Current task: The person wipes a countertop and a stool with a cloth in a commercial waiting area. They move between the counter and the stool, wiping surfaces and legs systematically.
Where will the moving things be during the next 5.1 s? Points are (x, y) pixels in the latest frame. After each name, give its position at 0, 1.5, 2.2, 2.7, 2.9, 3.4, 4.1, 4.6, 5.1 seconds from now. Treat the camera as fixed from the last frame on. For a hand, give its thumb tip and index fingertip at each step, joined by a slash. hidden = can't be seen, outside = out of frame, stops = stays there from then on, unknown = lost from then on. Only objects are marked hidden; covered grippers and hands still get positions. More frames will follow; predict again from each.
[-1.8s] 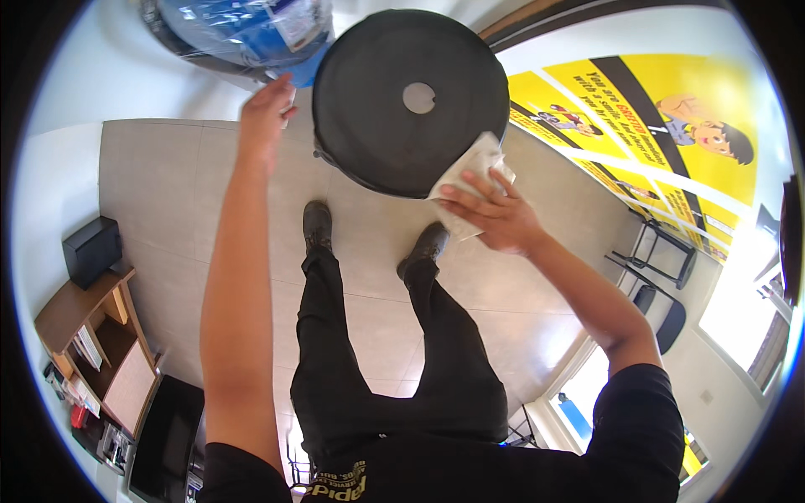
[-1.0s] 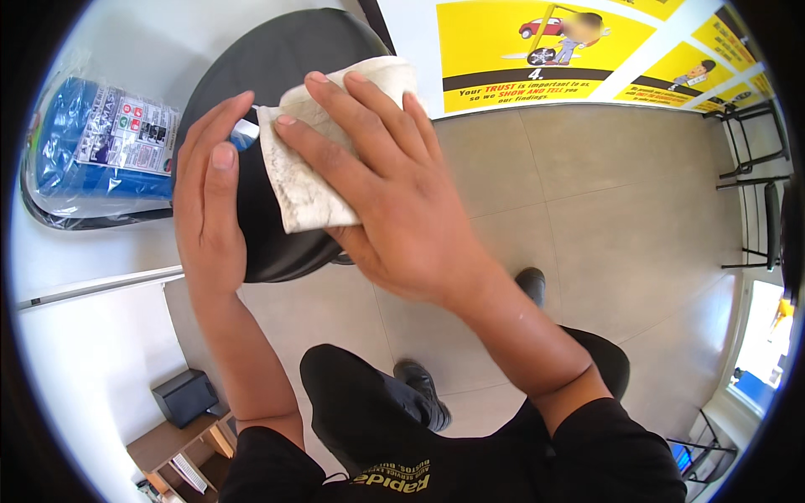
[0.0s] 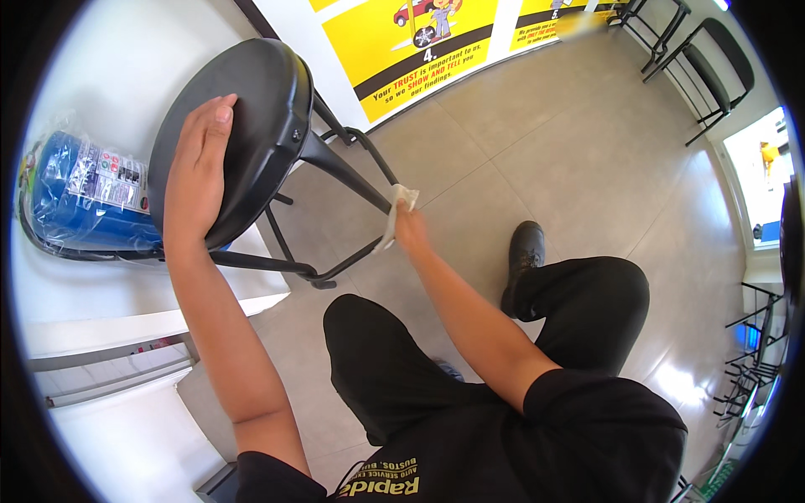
white cleaning cloth: (398, 211) (374, 184) (370, 160) (399, 213) (354, 149) (399, 207) (403, 241) (387, 241) (378, 238)
left hand: (223, 106)/(230, 103) (230, 102)/(236, 98) (229, 99)/(234, 105) (235, 101)/(237, 99) (234, 104)/(236, 99) (233, 112)/(237, 98) (383, 230)/(394, 226) (421, 222)/(409, 220) (391, 245)/(383, 232)
right hand: (402, 202)/(402, 212) (342, 122)/(354, 134) (346, 167)/(344, 147) (388, 206)/(393, 192) (336, 166)/(336, 126) (396, 209)/(394, 188) (411, 213)/(405, 197) (374, 188)/(392, 188) (377, 182)/(388, 179)

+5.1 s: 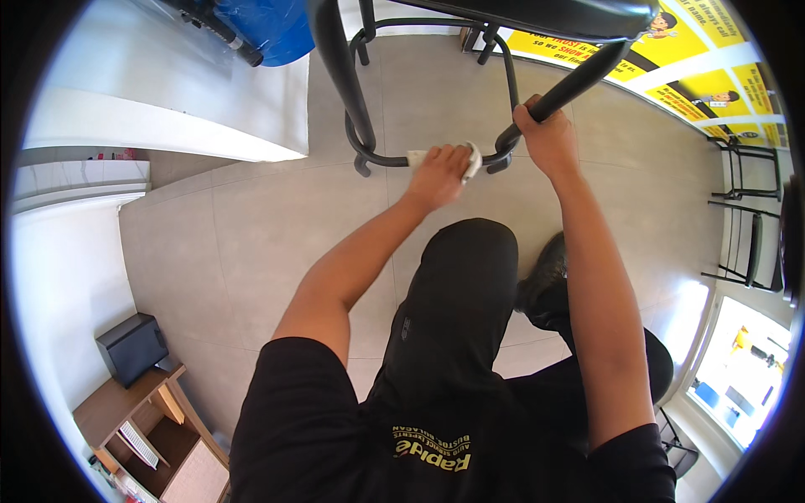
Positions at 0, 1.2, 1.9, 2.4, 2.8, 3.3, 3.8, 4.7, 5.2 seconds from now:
white cleaning cloth: (453, 158) (464, 158) (464, 171) (448, 162) (380, 172) (425, 154) (434, 159) (379, 111) (403, 127)
black round-seat stool: (453, 57) (453, 57) (453, 57) (453, 57) (453, 57) (455, 29) (470, 26) (542, 162) (562, 162)
left hand: (461, 175)/(463, 156) (475, 178)/(476, 150) (498, 175)/(497, 147) (432, 172)/(444, 150) (384, 189)/(384, 176) (411, 147)/(422, 142) (419, 144)/(421, 146) (396, 120)/(379, 104) (420, 146)/(413, 131)
right hand: (516, 110)/(521, 114) (512, 109)/(516, 120) (509, 106)/(513, 113) (511, 106)/(515, 113) (510, 106)/(515, 114) (518, 105)/(522, 115) (536, 97)/(540, 104) (524, 127)/(520, 145) (533, 129)/(526, 140)

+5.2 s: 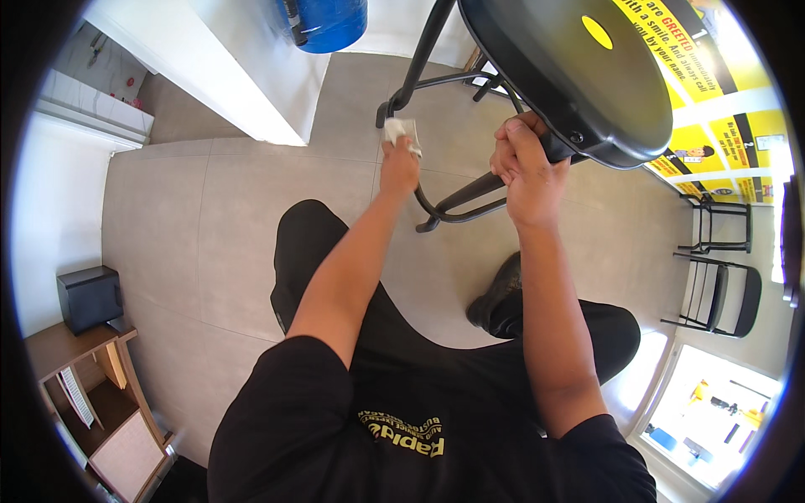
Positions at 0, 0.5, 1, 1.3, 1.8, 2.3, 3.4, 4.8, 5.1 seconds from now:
white cleaning cloth: (401, 135) (422, 200) (376, 115) (402, 126) (419, 165) (425, 216) (451, 247) (450, 221) (505, 217)
black round-seat stool: (522, 107) (528, 112) (527, 107) (516, 111) (515, 106) (525, 111) (527, 148) stops
left hand: (412, 154)/(409, 140) (442, 218)/(433, 205) (376, 118)/(366, 119) (398, 111)/(398, 120) (417, 161)/(402, 162) (435, 225)/(417, 211) (440, 239)/(440, 238) (490, 192)/(488, 173) (471, 189)/(464, 172)
right hand: (511, 125)/(505, 133) (510, 124)/(503, 133) (509, 130)/(500, 136) (515, 127)/(507, 133) (515, 127)/(507, 137) (503, 117)/(493, 128) (471, 196)/(485, 180) (424, 228)/(433, 214) (487, 218)/(496, 206)

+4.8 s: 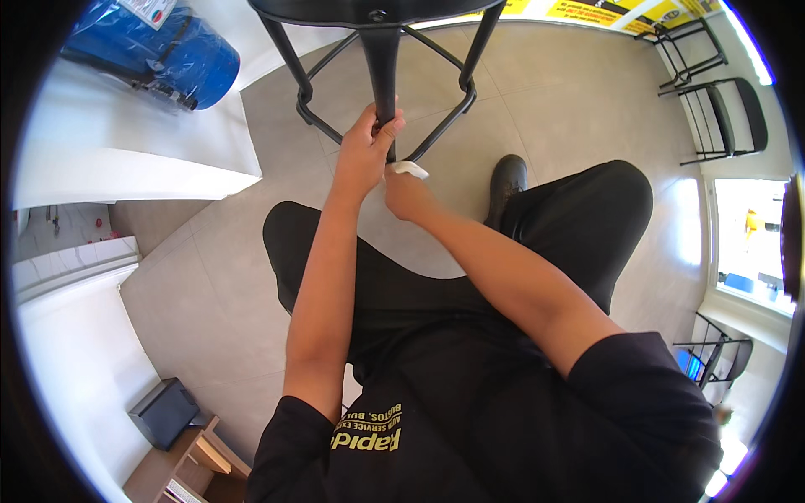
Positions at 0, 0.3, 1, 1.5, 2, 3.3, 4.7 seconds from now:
white cleaning cloth: (406, 170) (450, 136) (370, 204) (293, 170) (370, 159) (484, 62) (510, 20)
black round-seat stool: (384, 69) (384, 69) (384, 69) (384, 69) (371, 18) (385, 11) outside
left hand: (400, 122)/(392, 108) (381, 132)/(372, 122) (336, 144)/(330, 140) (303, 152)/(306, 136) (367, 114)/(366, 107) (493, 3)/outside (526, 5)/outside
right hand: (387, 190)/(389, 173) (434, 147)/(437, 132) (387, 193)/(375, 181) (378, 112)/(387, 89) (337, 49)/(329, 44) outside outside

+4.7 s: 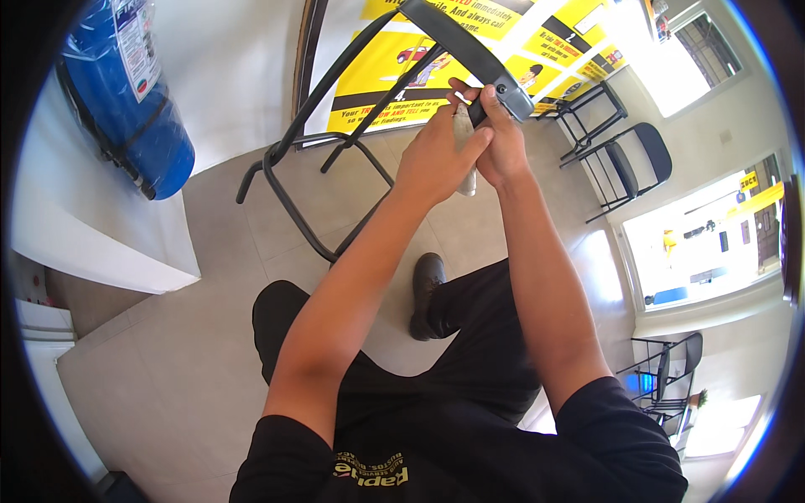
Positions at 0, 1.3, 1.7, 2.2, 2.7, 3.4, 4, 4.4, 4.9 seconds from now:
white cleaning cloth: (464, 145) (317, 274) (351, 277) (335, 272) (321, 286) (321, 239) (304, 299) (385, 107) (379, 91)
black round-seat stool: (402, 119) (399, 158) (398, 144) (402, 145) (405, 149) (393, 146) (422, 170) (414, 157) (426, 158)
left hand: (480, 134)/(452, 116) (309, 229)/(313, 234) (362, 258)/(351, 252) (346, 272)/(333, 269) (331, 291)/(319, 284) (310, 208)/(318, 218) (321, 264)/(317, 263) (417, 63)/(396, 66) (433, 50)/(402, 73)
right hand: (491, 87)/(468, 99) (508, 78)/(490, 86) (507, 75)/(494, 88) (507, 74)/(497, 88) (510, 74)/(501, 91) (477, 85)/(485, 99) (510, 127)/(517, 133) stops

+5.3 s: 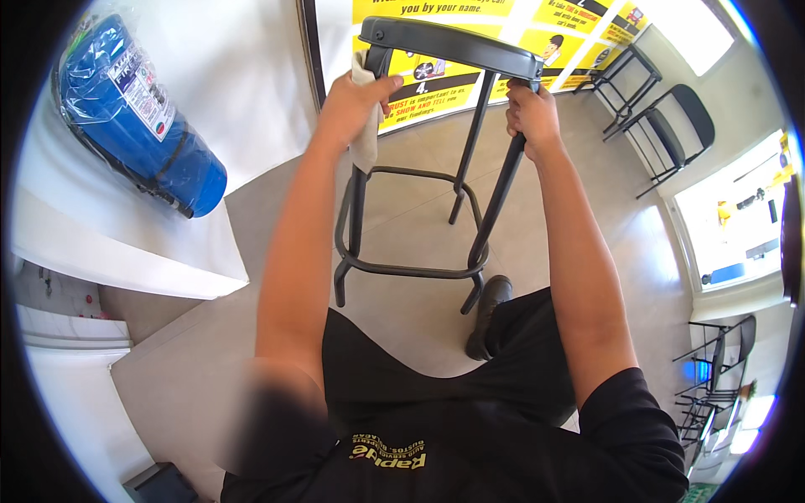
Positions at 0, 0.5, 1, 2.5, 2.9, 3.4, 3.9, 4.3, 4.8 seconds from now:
white cleaning cloth: (365, 116) (359, 212) (373, 109) (489, 215) (400, 210) (430, 206) (451, 224) (475, 288) (430, 231)
black round-seat stool: (430, 151) (435, 153) (437, 151) (532, 171) (541, 191) (542, 185) (535, 184) (531, 187) (540, 187)
left hand: (400, 82)/(387, 91) (374, 207)/(354, 200) (400, 72)/(381, 76) (495, 227)/(484, 214) (425, 188)/(408, 188) (439, 181)/(434, 193) (464, 246)/(456, 212) (468, 293)/(465, 283) (440, 237)/(430, 226)
right hand: (511, 89)/(512, 90) (511, 90)/(511, 92) (510, 90)/(511, 94) (580, 99)/(579, 115) (613, 130)/(611, 144) (610, 118)/(605, 129) (607, 104)/(604, 112) (613, 110)/(609, 117) (625, 121)/(620, 127)

